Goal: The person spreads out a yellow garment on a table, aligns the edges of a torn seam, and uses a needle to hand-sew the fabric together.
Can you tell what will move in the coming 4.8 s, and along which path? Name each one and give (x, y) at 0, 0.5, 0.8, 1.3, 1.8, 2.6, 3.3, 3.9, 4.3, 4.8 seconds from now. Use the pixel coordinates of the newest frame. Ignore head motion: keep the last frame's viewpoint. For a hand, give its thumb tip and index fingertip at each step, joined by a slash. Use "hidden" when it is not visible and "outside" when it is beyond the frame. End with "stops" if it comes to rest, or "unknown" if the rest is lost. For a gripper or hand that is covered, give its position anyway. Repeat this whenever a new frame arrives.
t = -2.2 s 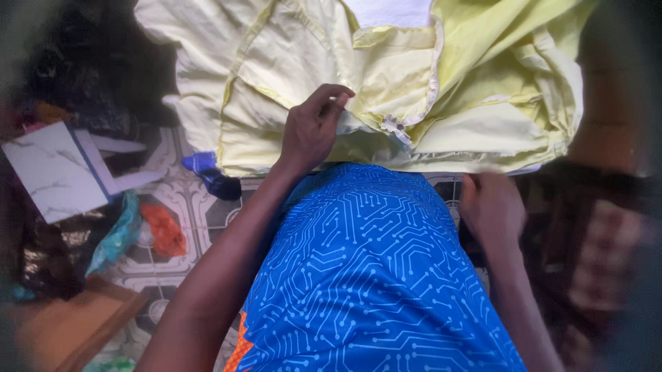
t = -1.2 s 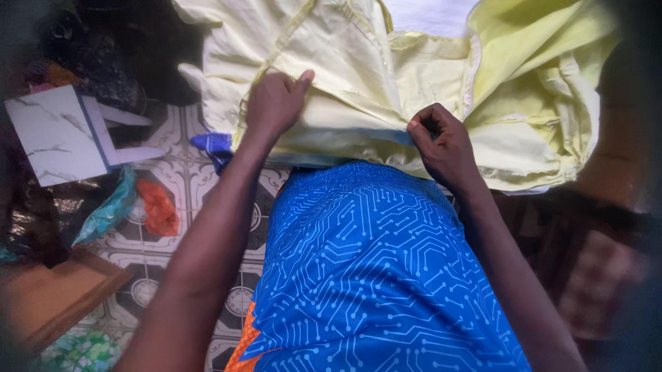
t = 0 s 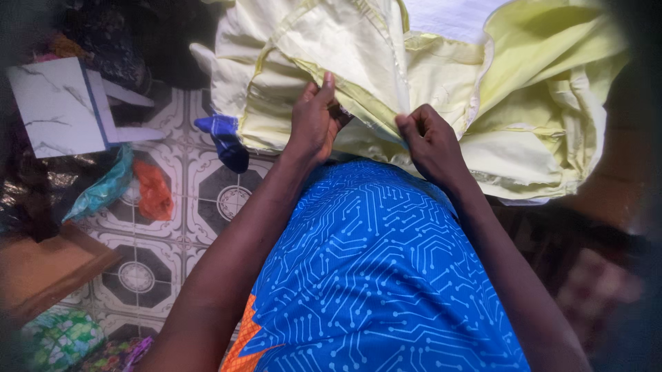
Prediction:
left hand: (327, 74)/(336, 82) (336, 75)/(353, 88) (376, 98)/(375, 119) (385, 114)/(380, 110) (362, 145)/(369, 125) (363, 86)/(362, 99) (324, 75)/(313, 97) (333, 93)/(337, 105) (327, 105)/(333, 110) (323, 97)/(330, 106)
right hand: (400, 116)/(410, 131) (411, 110)/(405, 128) (410, 113)/(406, 128) (414, 109)/(410, 125) (419, 99)/(414, 116) (413, 116)/(412, 130) (412, 126)/(413, 138) (405, 129)/(411, 132) (314, 88)/(324, 86) (327, 62)/(332, 67)

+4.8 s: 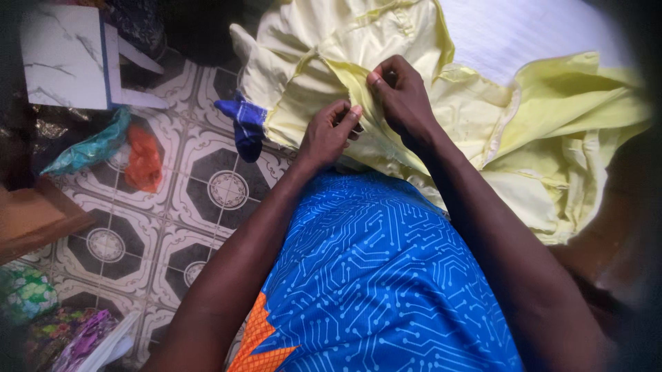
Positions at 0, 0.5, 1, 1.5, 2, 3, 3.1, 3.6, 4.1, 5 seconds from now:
yellow garment with blue trim: (434, 109) (440, 110) (438, 105) (440, 108) (440, 106) (465, 110) (462, 108) stops
left hand: (360, 107)/(362, 117) (348, 69)/(345, 73) (349, 85)/(348, 90) (338, 80)/(340, 81) (338, 69)/(337, 71) (460, 134)/(445, 128) (449, 126)/(436, 125) (440, 116)/(427, 118) (426, 110)/(414, 115) (428, 92)/(426, 92)
right hand: (372, 75)/(375, 80) (383, 77)/(384, 82) (345, 85)/(353, 77) (358, 74)/(368, 76) (406, 124)/(410, 121) (448, 142)/(443, 134) (449, 147)/(450, 138) (481, 140)/(479, 141) (471, 167)/(475, 155) (511, 179)/(522, 176)

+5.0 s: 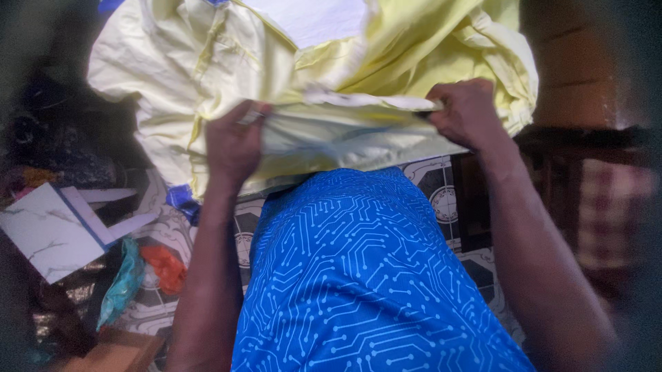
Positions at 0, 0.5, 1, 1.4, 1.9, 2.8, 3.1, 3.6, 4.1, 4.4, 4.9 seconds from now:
yellow garment with blue trim: (316, 93) (316, 109) (302, 93) (304, 102) (301, 105) (286, 98) (281, 97) (290, 109) (284, 106) (277, 109) (278, 105)
left hand: (263, 109)/(266, 107) (193, 104)/(193, 101) (201, 53)/(176, 23) (310, 163)/(286, 113) (305, 169)/(271, 115) (332, 89)/(332, 94) (183, 84)/(183, 73) (235, 146)/(214, 142) (160, 129)/(165, 147) (168, 127)/(172, 131) (168, 127)/(181, 128)
right hand: (420, 114)/(431, 103) (511, 130)/(520, 113) unknown

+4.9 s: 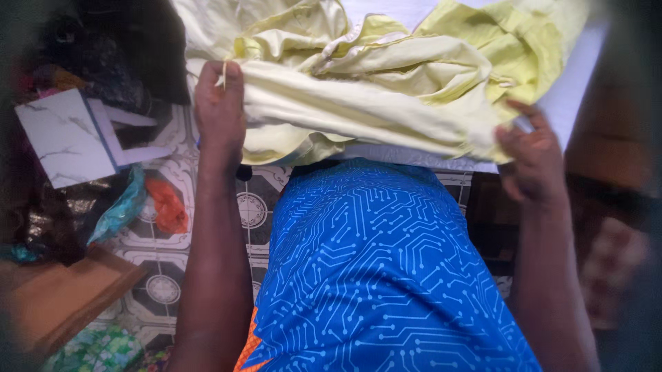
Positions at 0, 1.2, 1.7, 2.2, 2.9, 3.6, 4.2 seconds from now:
left hand: (243, 67)/(250, 73) (266, 55)/(255, 40) (355, 104)/(355, 68) (306, 136)/(283, 66) (290, 95)/(283, 98) (390, 131)/(385, 100) (355, 132)/(343, 93)
right hand: (482, 135)/(491, 107) (509, 96)/(525, 57) (398, 105)/(408, 73) (388, 140)/(412, 60) (422, 113)/(437, 87) (397, 105)/(398, 95) (463, 91)/(483, 69)

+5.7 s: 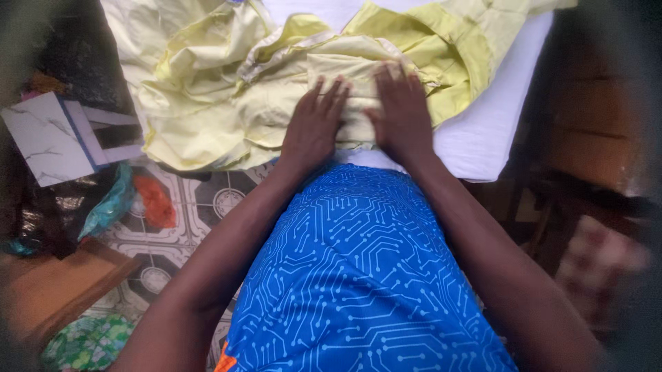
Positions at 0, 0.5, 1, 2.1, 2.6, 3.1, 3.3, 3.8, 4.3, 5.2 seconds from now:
yellow garment with blue trim: (300, 85) (303, 77) (292, 79) (270, 68) (277, 63) (253, 68) (238, 73) (256, 72) (261, 85) (255, 70)
left hand: (339, 122)/(342, 84) (324, 138)/(291, 76) (310, 151)/(289, 86) (272, 94)/(278, 84) (219, 81)/(215, 77) (129, 70)/(142, 68) (20, 80)/(29, 65) (231, 133)/(193, 85) (192, 114)/(185, 98) (359, 95)/(343, 85)
right hand: (368, 109)/(388, 68) (356, 131)/(379, 72) (409, 115)/(417, 103) (282, 145)/(281, 131) (421, 105)/(438, 98) (341, 110)/(356, 88) (273, 158)/(270, 103) (429, 71)/(414, 33) (438, 128)/(445, 107) (479, 98)/(520, 94)

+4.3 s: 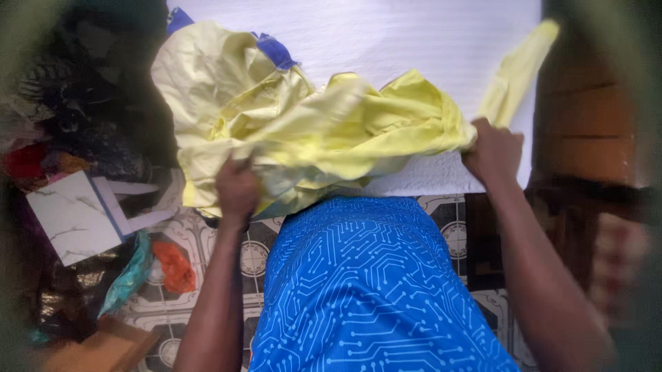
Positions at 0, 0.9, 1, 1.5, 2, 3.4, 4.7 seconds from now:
yellow garment with blue trim: (305, 129) (299, 118) (303, 115) (301, 115) (282, 127) (278, 137) (276, 120)
left hand: (248, 162)/(240, 148) (398, 127)/(379, 121) (398, 134)/(375, 122) (247, 96)/(250, 93) (244, 150)/(257, 156) (266, 115)/(298, 116) unknown
right hand: (466, 148)/(470, 129) (501, 117)/(538, 109) (500, 120)/(521, 118) (497, 132)/(499, 125) (422, 152)/(423, 149) (481, 122)/(455, 117) (520, 61)/(500, 70)

